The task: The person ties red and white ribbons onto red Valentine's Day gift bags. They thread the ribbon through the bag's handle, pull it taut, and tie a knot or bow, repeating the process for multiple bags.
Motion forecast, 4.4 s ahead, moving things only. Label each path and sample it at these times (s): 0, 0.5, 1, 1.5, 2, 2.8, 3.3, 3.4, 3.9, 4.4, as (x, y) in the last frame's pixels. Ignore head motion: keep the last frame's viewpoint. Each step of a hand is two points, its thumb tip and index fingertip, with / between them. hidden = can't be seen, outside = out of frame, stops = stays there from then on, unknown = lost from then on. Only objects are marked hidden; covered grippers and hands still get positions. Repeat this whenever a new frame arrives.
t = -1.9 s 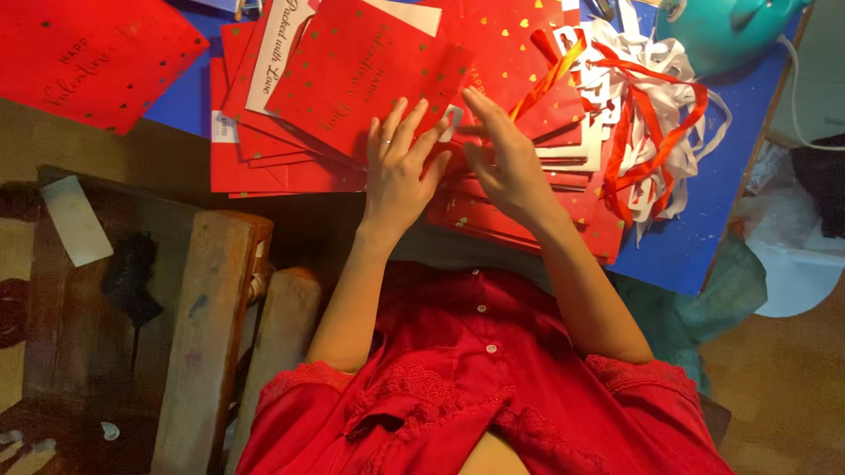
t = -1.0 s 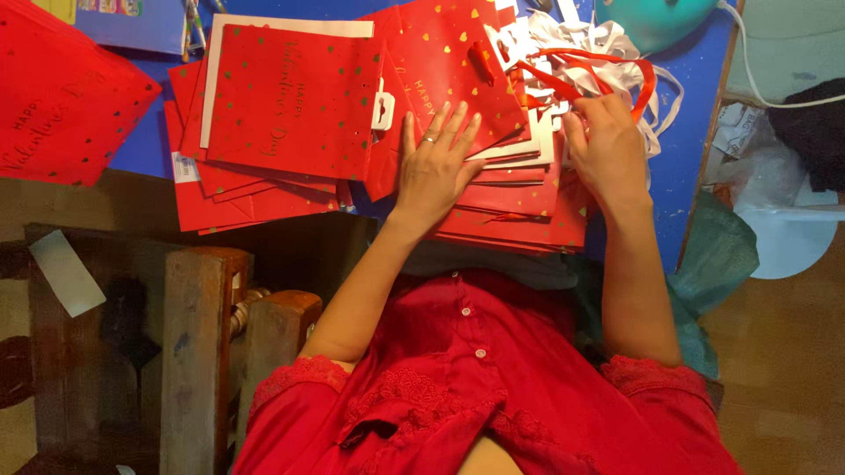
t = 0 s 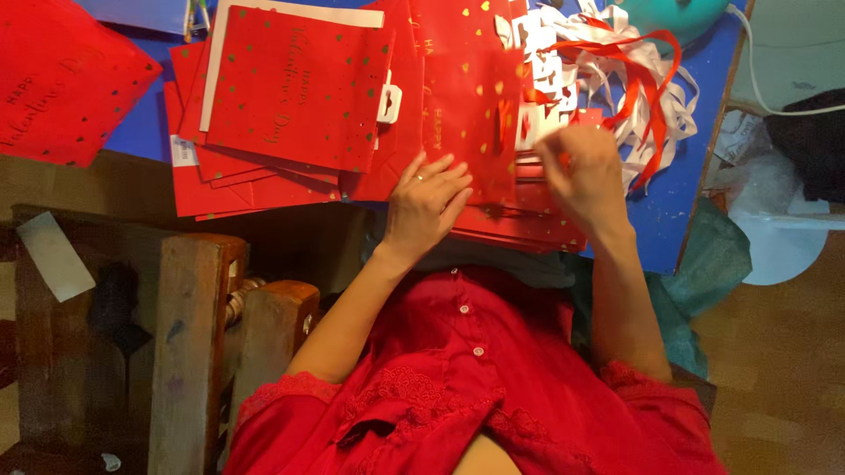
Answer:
red Valentine's gift bag with gold hearts: (436, 112) (439, 159) (440, 156) (443, 159) (434, 156) stops
red satin ribbon: (503, 121) (504, 153) (496, 161) (481, 178) (473, 173) (490, 162) (487, 155) (492, 158) (495, 145) (484, 157)
left hand: (471, 191)/(469, 176) (508, 165)/(495, 154) (487, 162)/(479, 163) (496, 177)/(492, 168) (487, 169)/(474, 148) (508, 171)/(497, 141) (501, 157)/(491, 143) (510, 170)/(500, 139) (506, 166)/(498, 142) (501, 162)/(495, 142)
right hand: (539, 148)/(547, 148) (536, 189)/(543, 185) (553, 180)/(553, 165) (531, 186)/(525, 184) (518, 182)/(512, 176) (518, 181)/(513, 176) (518, 181)/(514, 172) (519, 179)/(515, 168) stops

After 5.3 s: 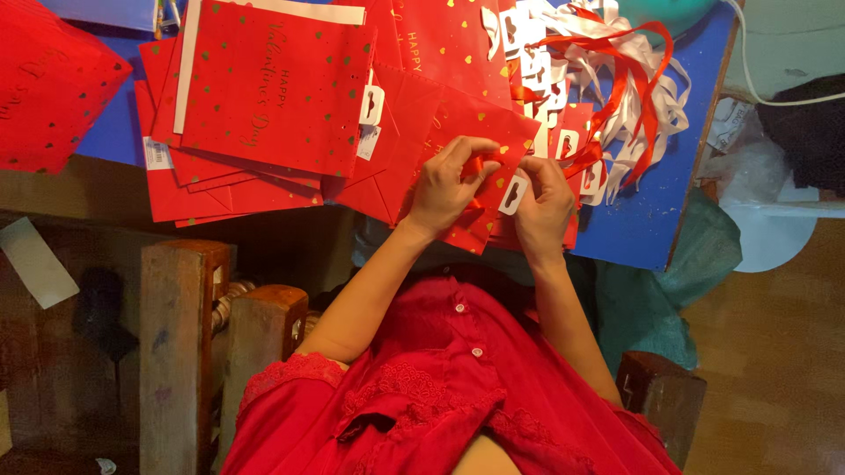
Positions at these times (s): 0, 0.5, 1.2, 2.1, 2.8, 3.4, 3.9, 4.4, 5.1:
red Valentine's gift bag with gold hearts: (429, 154) (428, 154) (428, 153) (429, 145) (424, 154) (426, 152) (426, 155) (422, 141) (415, 132)
red satin ribbon: (478, 164) (477, 172) (390, 106) (385, 111) (382, 117) (384, 120) (385, 122) (396, 113) (403, 129)
left hand: (495, 164)/(489, 145) (494, 164)/(483, 157) (489, 187)/(486, 168) (481, 199)/(462, 194) (470, 211)/(455, 200) (466, 204)/(455, 192) (466, 204)/(457, 194) (469, 196)/(461, 183) (459, 188)/(455, 172)
right hand: (518, 171)/(520, 165) (511, 169)/(509, 164) (516, 167)/(514, 162) (487, 219)/(488, 196) (482, 209)/(482, 205) (486, 208)/(481, 198) (504, 203)/(498, 198) (479, 197)/(481, 189) (469, 187)/(475, 178)

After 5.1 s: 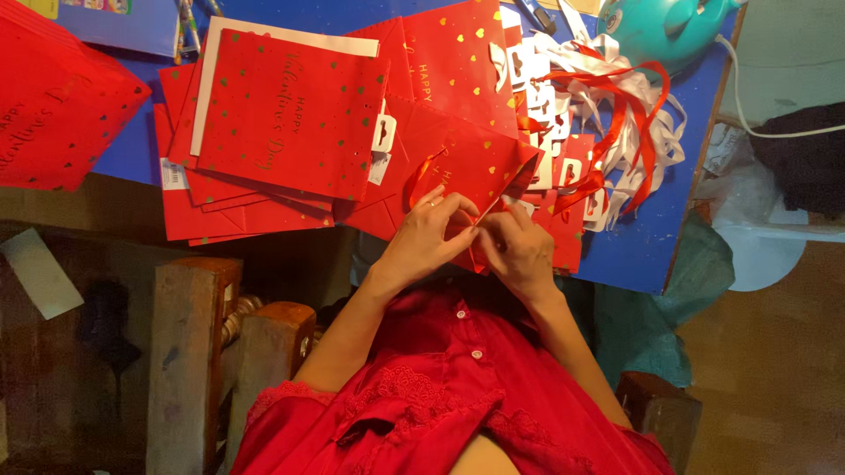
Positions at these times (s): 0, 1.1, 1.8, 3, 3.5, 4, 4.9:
red satin ribbon: (422, 174) (557, 200) (571, 206) (571, 216) (570, 215) (574, 208) (567, 216)
left hand: (474, 231)/(471, 217) (476, 234)/(471, 216) (477, 233)/(469, 220) (476, 236)/(470, 231) (486, 239)/(479, 233) (485, 226)/(480, 214) (490, 240)/(487, 214)
right hand: (482, 228)/(488, 221) (491, 235)/(496, 219) (485, 237)/(488, 220) (494, 239)/(495, 230) (501, 245)/(501, 234) stops

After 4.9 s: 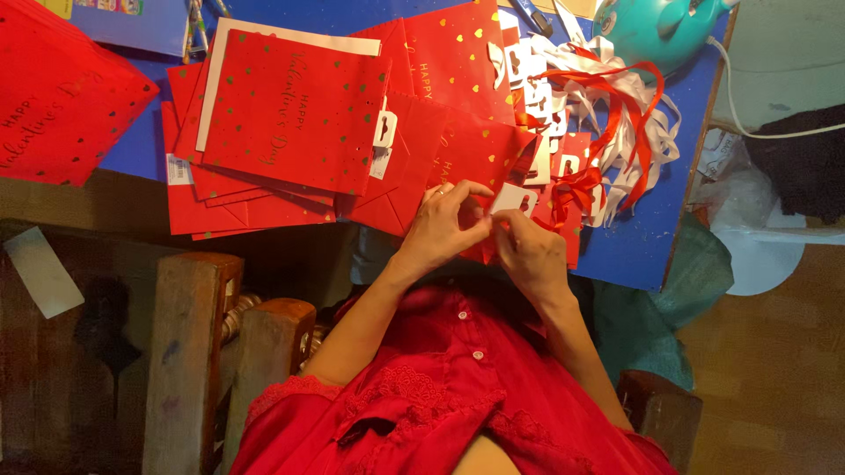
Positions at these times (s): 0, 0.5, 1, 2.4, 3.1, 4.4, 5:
red Valentine's gift bag with gold hearts: (434, 172) (436, 175) (431, 190) (442, 212) (455, 231) (485, 187) (465, 181)
red satin ribbon: (565, 198) (601, 105) (581, 113) hidden hidden hidden hidden
red satin ribbon: hidden hidden hidden (495, 213) (502, 221) (522, 249) (505, 224)
left hand: (488, 222)/(485, 196) (477, 220)/(478, 201) (463, 222)/(469, 211) (497, 229)/(486, 230) (498, 228)/(500, 225) (537, 244)/(539, 242) (521, 228)/(516, 219)
right hand: (498, 226)/(500, 219) (599, 110)/(619, 97) (526, 228)/(519, 201) (536, 219)/(522, 201) (524, 222)/(531, 217) (542, 234)/(532, 218) (518, 226)/(510, 216)

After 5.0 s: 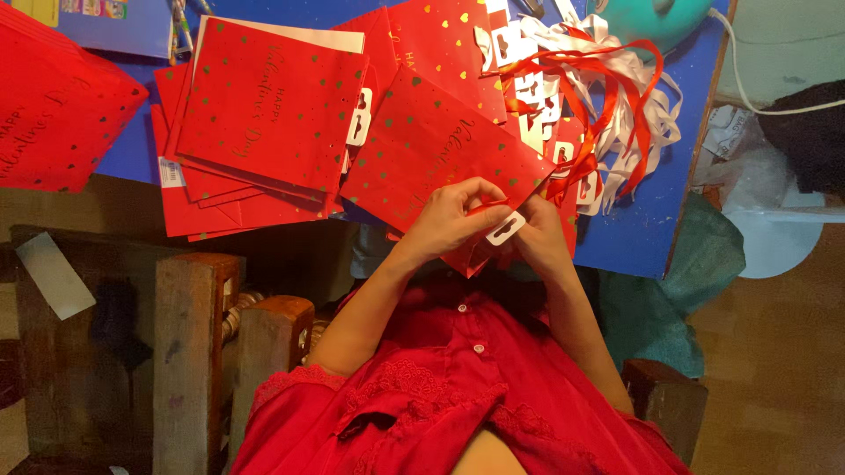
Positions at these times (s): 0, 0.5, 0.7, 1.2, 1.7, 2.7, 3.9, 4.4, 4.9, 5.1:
red satin ribbon: (486, 207) (474, 202) (482, 198) (472, 206) (468, 194) (463, 186) (479, 193) (479, 195) (421, 159) (396, 143)
left hand: (501, 211)/(497, 202) (471, 184)/(469, 184) (494, 207)/(490, 184) (490, 205)/(485, 201) (480, 198)/(481, 168) (478, 181)/(480, 185) (494, 192)/(492, 186) (499, 196)/(495, 183) unknown
right hand: (502, 209)/(494, 199) (513, 199)/(502, 193) (515, 203)/(505, 194) (508, 208)/(497, 204) (509, 206)/(499, 212) (516, 204)/(507, 211) (516, 199)/(511, 194) (515, 196)/(514, 191) (545, 191)/(526, 181) (547, 179)/(533, 169)

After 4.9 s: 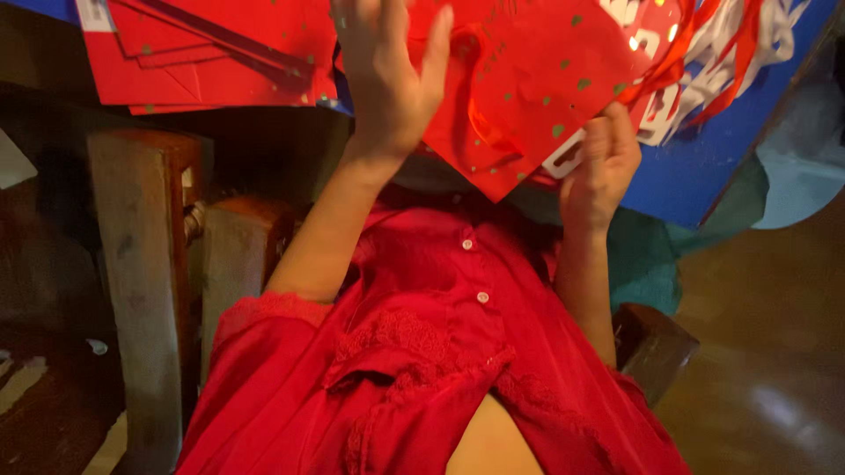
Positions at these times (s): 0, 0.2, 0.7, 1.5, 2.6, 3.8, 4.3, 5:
red Valentine's gift bag with gold hearts: (488, 69) (495, 57) (486, 35) (483, 42) (480, 23) (484, 25) (482, 19) (479, 27)
red satin ribbon: (457, 45) (425, 14) outside (435, 8) (425, 47) (672, 97) (641, 103) (635, 106)
right hand: (612, 120)/(588, 100) (620, 103)/(600, 84) (542, 151)/(541, 135) (540, 157)/(546, 145) (543, 141)/(559, 118) (589, 114)/(596, 109) (585, 120)/(599, 111) (559, 122)/(570, 120)

